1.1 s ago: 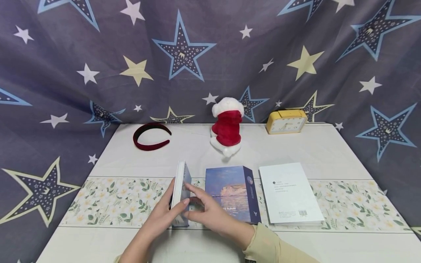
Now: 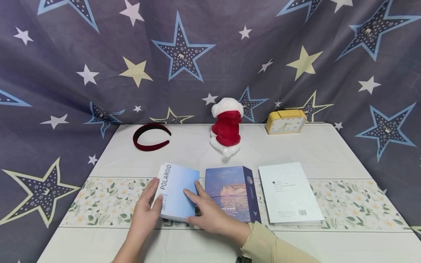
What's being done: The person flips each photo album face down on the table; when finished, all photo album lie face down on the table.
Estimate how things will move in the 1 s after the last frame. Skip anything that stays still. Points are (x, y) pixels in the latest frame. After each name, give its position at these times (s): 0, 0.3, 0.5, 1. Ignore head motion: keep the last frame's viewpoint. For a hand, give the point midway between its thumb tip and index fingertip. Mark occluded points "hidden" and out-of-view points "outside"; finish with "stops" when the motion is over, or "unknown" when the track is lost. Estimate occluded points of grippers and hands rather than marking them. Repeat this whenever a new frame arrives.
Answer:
left hand: (157, 186) (157, 189) (159, 191) (164, 194)

